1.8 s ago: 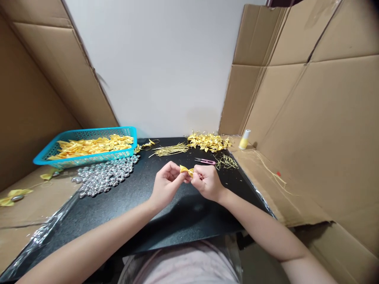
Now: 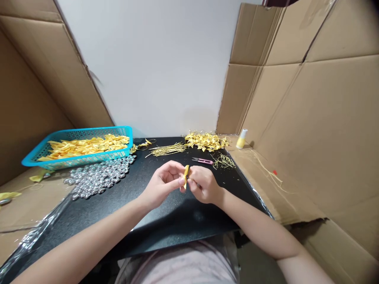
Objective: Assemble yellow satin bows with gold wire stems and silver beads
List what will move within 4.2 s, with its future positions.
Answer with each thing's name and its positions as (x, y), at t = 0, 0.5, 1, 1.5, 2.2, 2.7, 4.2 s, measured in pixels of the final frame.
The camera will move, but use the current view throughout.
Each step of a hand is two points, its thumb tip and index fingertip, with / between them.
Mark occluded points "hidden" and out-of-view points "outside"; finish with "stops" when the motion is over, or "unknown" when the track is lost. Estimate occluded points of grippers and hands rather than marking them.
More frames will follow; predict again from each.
needle with yellow thread: hidden (194, 190) (186, 163) (187, 163) (185, 168) (189, 167) (208, 160)
left hand: (185, 181)/(184, 173) (183, 179)/(185, 169) (183, 173)/(185, 164) (185, 174)/(187, 165) (185, 171)/(186, 171) (189, 182)/(190, 171) (181, 182)/(185, 173)
right hand: (189, 181)/(190, 190) (184, 175)/(183, 178) (187, 167)/(185, 161) (186, 162)/(188, 165) (182, 168)/(185, 169) (187, 164)/(188, 165) (210, 148)/(212, 146)

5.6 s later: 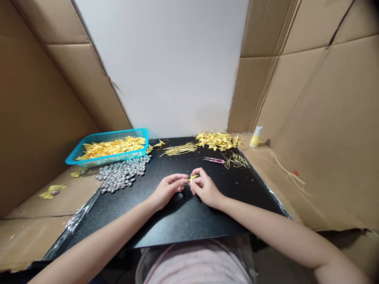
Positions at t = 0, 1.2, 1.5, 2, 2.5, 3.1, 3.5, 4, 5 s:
silver bead: (187, 181) (168, 234) (176, 209) (187, 176) (187, 179) (200, 192) (202, 191) (189, 173) (190, 175)
left hand: (185, 180)/(187, 178) (172, 247)/(163, 232) (178, 197)/(177, 209) (186, 177)/(187, 171) (188, 179)/(191, 176) (201, 197)/(201, 195) (205, 199)/(201, 194) (190, 172)/(191, 171) (193, 177)/(195, 176)
right hand: (189, 184)/(192, 178) (193, 180)/(194, 182) (192, 182)/(193, 185) (192, 182)/(193, 185) (191, 181)/(192, 184) (193, 175)/(196, 178) (195, 173)/(198, 175) (194, 175)/(197, 177) (192, 179)/(195, 177)

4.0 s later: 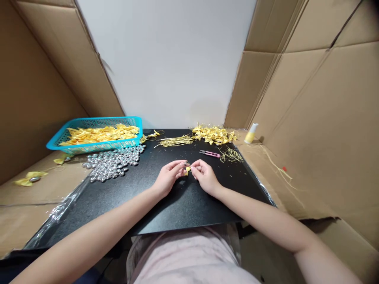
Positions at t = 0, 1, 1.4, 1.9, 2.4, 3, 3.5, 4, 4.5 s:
yellow satin bow: (188, 170) (186, 173) (186, 173) (185, 145) (185, 166) (195, 159) (195, 176) (188, 118) (177, 96)
silver bead: (185, 165) (187, 167) (187, 168) (187, 166) (186, 164) (192, 159) (192, 176) (181, 117) (170, 98)
needle with yellow thread: (189, 165) (189, 167) (183, 137) (178, 73) (185, 102) (198, 91) (220, 92) (235, 83) (178, 108)
left hand: (186, 164)/(187, 163) (189, 168)/(191, 168) (181, 130)/(181, 132) (179, 64)/(176, 69) (184, 97)/(186, 92) (199, 164)/(195, 162) (198, 176)/(198, 177) (185, 119)/(191, 109) (177, 102)/(175, 96)
right hand: (190, 167)/(192, 169) (188, 170)/(191, 169) (187, 163)/(188, 160) (190, 145)/(190, 136) (179, 93)/(177, 98) (194, 91)/(193, 94) (218, 93)/(215, 94) (233, 83)/(231, 86) (177, 104)/(177, 105)

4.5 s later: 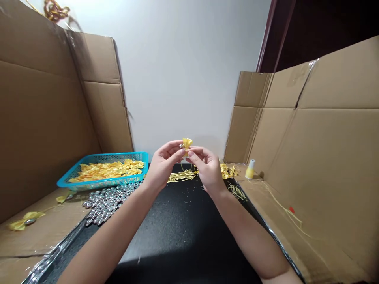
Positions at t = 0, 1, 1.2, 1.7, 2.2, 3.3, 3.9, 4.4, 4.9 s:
yellow satin bow: (187, 145) (186, 162) (185, 155) (190, 157) stops
silver bead: (182, 147) (189, 192) (209, 190) (203, 193) (201, 200) (200, 204) (201, 202) stops
needle with yellow thread: (188, 155) (203, 152) (203, 150) (197, 163) stops
left hand: (187, 150)/(186, 144) (184, 162)/(182, 169) (182, 158)/(182, 164) (187, 161)/(187, 162) stops
right hand: (188, 152)/(187, 152) (206, 151)/(204, 152) (206, 155)/(201, 157) (201, 167)/(203, 176) stops

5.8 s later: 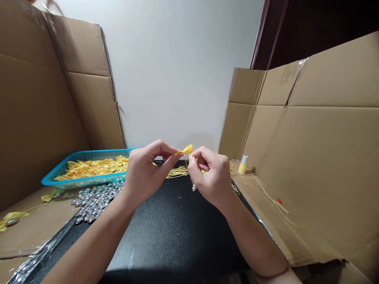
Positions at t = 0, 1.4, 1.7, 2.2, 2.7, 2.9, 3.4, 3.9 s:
yellow satin bow: (185, 151) (185, 150) (184, 150) (188, 154) (193, 161) (193, 165) (198, 169) (200, 165)
silver bead: (194, 188) (193, 188) (173, 197) (187, 206) (193, 200) (194, 204) (196, 209) (194, 185)
needle with yellow thread: (188, 157) (186, 156) (181, 157) (186, 154) (191, 156) (192, 159) (197, 151) (198, 151)
left hand: (180, 156)/(177, 157) (180, 157)/(182, 161) (176, 156)/(179, 160) (179, 162)/(183, 165) (184, 165)/(187, 169) (187, 165)/(188, 170) (190, 171)/(189, 174) (196, 168)/(195, 168)
right hand: (193, 161)/(195, 170) (189, 157)/(187, 165) (189, 163)/(187, 169) (188, 160)/(196, 161) (194, 156)/(191, 156) (188, 160)/(189, 161) (196, 146)/(197, 148) (202, 147)/(202, 144)

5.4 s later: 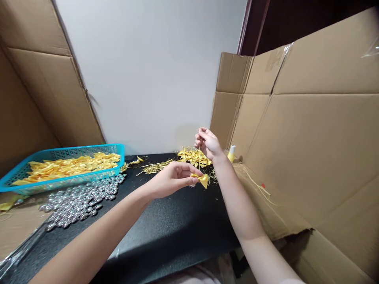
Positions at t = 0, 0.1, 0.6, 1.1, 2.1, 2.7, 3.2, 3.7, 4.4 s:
yellow satin bow: (201, 179) (202, 182) (204, 193) (205, 192) (205, 192) (206, 194) (206, 193) stops
silver bead: (193, 185) (200, 193) (201, 196) (203, 196) hidden hidden hidden hidden hidden
needle with yellow thread: (200, 133) (201, 131) (207, 132) (207, 136) (207, 134) (211, 131) (214, 130) (216, 130) (217, 128)
left hand: (201, 181)/(203, 178) (202, 183)/(204, 181) (205, 194)/(208, 192) (206, 192)/(208, 190) (208, 200)/(209, 192) (206, 196)/(210, 194) (206, 191)/(209, 191) (205, 194)/(209, 195) (206, 196)/(211, 192)
right hand: (198, 130)/(201, 131) (199, 129)/(202, 131) (205, 131)/(207, 132) (206, 135)/(208, 134) (208, 133)/(209, 133) (211, 132)/(212, 131) (213, 130)/(214, 128) (216, 131)/(217, 129) (217, 130)/(218, 128)

